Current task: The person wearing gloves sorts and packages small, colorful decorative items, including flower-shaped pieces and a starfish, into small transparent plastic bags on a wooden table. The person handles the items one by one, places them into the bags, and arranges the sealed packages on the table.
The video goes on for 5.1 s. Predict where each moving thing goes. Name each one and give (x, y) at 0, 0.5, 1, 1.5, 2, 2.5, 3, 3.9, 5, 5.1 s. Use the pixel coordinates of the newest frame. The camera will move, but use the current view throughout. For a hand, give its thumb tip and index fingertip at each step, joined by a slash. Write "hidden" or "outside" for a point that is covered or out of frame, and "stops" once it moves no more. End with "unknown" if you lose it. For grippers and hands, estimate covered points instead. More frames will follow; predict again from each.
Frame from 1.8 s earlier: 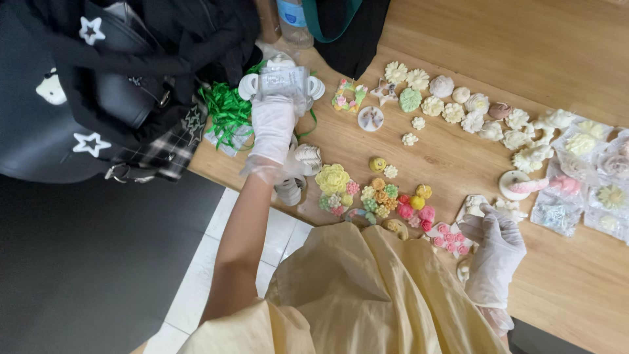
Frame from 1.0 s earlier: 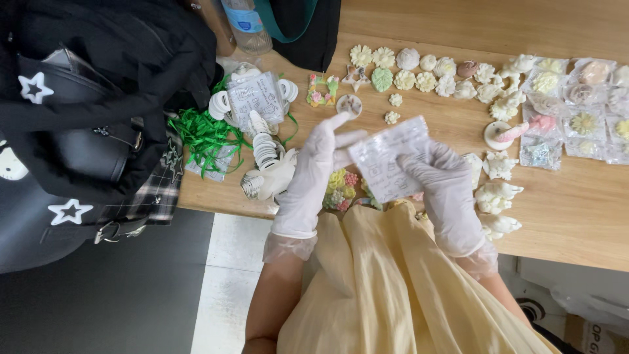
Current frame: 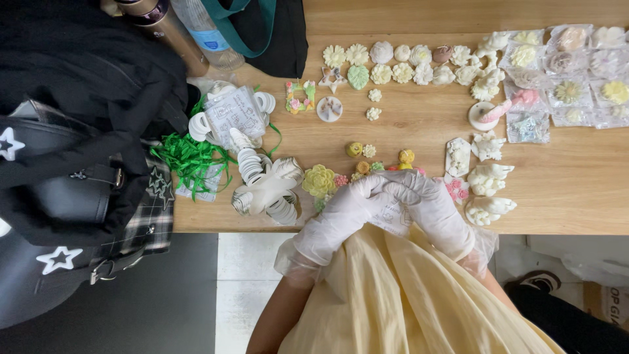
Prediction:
small clear printed plastic bag: (391, 208) (391, 192) (371, 160) (389, 154) (397, 146) (391, 167) (383, 191) (331, 170) (338, 179) (340, 185)
small cream flower piece: (374, 114) (374, 114) (374, 114) (374, 114) (374, 114) (374, 114) (374, 114) (374, 114) (408, 112) (414, 113)
left hand: (391, 197)/(397, 191) (380, 170)/(365, 133) (373, 144)/(368, 136) (396, 185)/(397, 171) (415, 189)/(405, 165) (394, 169)/(397, 157) (378, 181)/(376, 179) (317, 172)/(321, 158) (324, 179)/(328, 167) (325, 185)/(329, 173)
right hand: (392, 192)/(383, 181) (419, 162)/(416, 160) (433, 161)/(429, 156) (413, 161)/(399, 157) (411, 163)/(405, 158) (382, 185)/(385, 155) (386, 170)/(372, 163) (375, 124)/(383, 111) (401, 126)/(410, 93) (406, 130)/(415, 92)

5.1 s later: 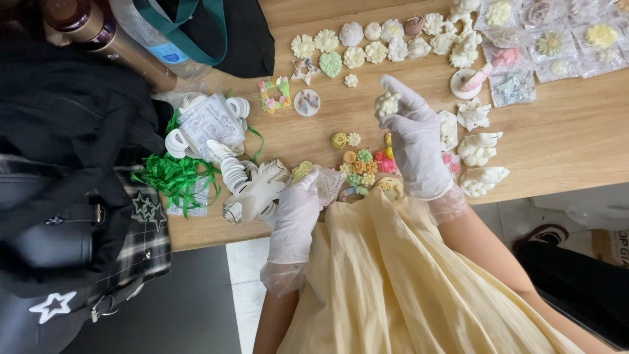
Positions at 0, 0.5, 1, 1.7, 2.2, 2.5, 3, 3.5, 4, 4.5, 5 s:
small clear printed plastic bag: (327, 183) (330, 190) (328, 192) (324, 193) (325, 195) (325, 196) (350, 166) (362, 167) (355, 166) (380, 146) (372, 149)
small cream flower piece: (388, 103) (391, 120) (381, 130) (381, 133) (408, 116) (411, 121) (372, 156) hidden hidden hidden (357, 173)
left hand: (312, 186)/(314, 173) (316, 187)/(320, 178) (312, 192)/(313, 177) (310, 193)/(310, 179) (308, 189)/(309, 181) (308, 193)/(310, 181) (335, 167)/(338, 146) (351, 168)/(347, 170) (338, 161)/(338, 161) (352, 153)/(338, 131) (359, 155)/(359, 151)
right hand: (382, 122)/(386, 81) (381, 135)/(390, 103) (374, 144)/(380, 114) (389, 141)/(382, 123) (420, 112)/(402, 100) (417, 118)/(407, 108) (377, 172)/(369, 146) (364, 185)/(359, 164) (396, 159)/(389, 139) (390, 154)/(382, 141) (395, 153)/(388, 152)

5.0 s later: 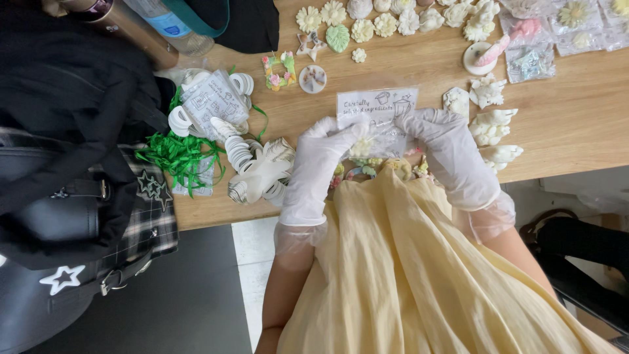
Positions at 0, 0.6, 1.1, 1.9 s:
small clear printed plastic bag: (377, 122) (382, 150) (418, 160) (579, 144)
small cream flower piece: (362, 148) hidden hidden (560, 151)
left hand: (364, 128)/(364, 124) (376, 154)/(368, 149) (419, 158)/(415, 144) (558, 112)/(555, 113)
right hand: (402, 126)/(395, 125) (386, 153)/(387, 127) (414, 164)/(414, 155) outside/(607, 124)

